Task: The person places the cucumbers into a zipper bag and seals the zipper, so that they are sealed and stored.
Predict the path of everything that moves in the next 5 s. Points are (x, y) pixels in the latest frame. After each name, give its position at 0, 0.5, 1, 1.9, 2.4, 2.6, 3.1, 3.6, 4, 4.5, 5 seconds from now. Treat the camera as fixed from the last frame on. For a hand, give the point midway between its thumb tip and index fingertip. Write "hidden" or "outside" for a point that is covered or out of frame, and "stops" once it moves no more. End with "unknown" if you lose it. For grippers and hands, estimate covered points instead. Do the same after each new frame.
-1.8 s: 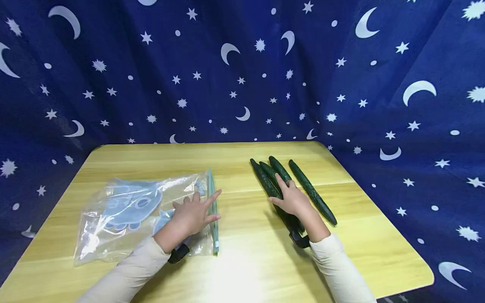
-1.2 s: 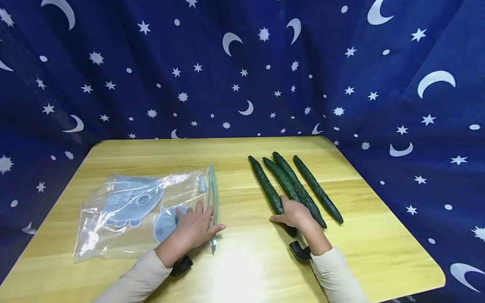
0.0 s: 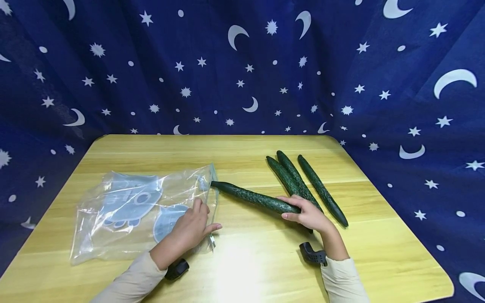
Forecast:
dark green cucumber: (258, 199) (256, 201) (254, 199) (231, 197) (212, 194) (196, 192) (174, 186) (153, 182) stops
left hand: (217, 222) (202, 212) (200, 218) (210, 218) (212, 219) stops
right hand: (285, 208) (287, 213) (287, 208) (265, 204) (248, 198) (232, 196) (214, 195) (190, 185) (195, 185) (219, 186) (251, 194)

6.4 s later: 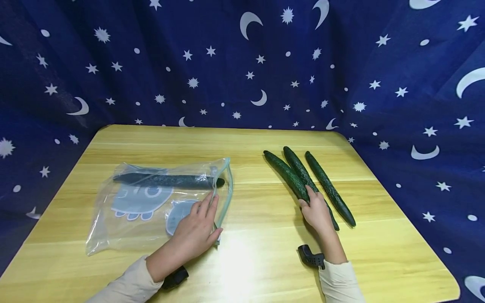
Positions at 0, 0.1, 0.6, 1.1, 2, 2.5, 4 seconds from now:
dark green cucumber: (292, 179) (289, 176) (283, 178) (270, 188) (174, 183) (156, 183) (161, 184)
left hand: (224, 214) (223, 214) (223, 213) (223, 213) (223, 215) (224, 217) (222, 238)
right hand: (311, 193) (310, 191) (309, 194) (299, 201) (207, 185) (187, 186) (290, 185)

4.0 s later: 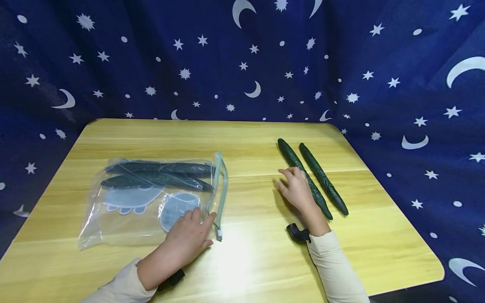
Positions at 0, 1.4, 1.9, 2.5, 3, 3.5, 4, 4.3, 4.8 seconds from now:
dark green cucumber: (305, 177) (266, 184) (222, 190) (160, 188) (140, 192) (141, 194) (146, 194) (149, 195) (152, 197)
right hand: (284, 178) (294, 193) (254, 196) (195, 191) (176, 193) (179, 197) (202, 199) (213, 200) (238, 192)

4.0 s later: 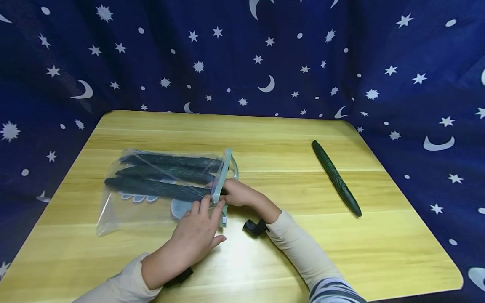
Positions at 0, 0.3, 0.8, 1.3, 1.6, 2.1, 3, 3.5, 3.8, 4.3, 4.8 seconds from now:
dark green cucumber: (336, 178) (336, 178) (336, 178) (336, 178) (336, 178) (338, 179) (322, 164) (294, 175) (270, 184) (203, 171) (179, 169)
right hand: (214, 194) (225, 195) (250, 189) (299, 179) (334, 173) (352, 187) (345, 177) (323, 187) (300, 192) (239, 179) (216, 178)

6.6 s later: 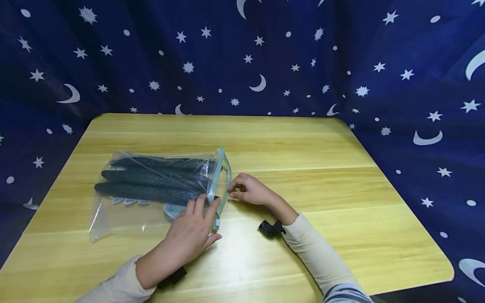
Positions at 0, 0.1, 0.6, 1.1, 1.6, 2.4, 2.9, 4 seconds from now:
left hand: (224, 220) (225, 220) (226, 216) (226, 237) (237, 242) (230, 235) stops
right hand: (233, 196) (233, 203) (225, 226) (225, 229) (232, 226) (233, 226) (234, 222) (238, 188)

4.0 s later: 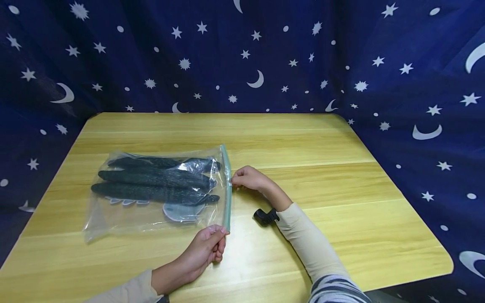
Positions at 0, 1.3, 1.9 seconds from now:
right hand: (237, 186) (231, 155) unknown

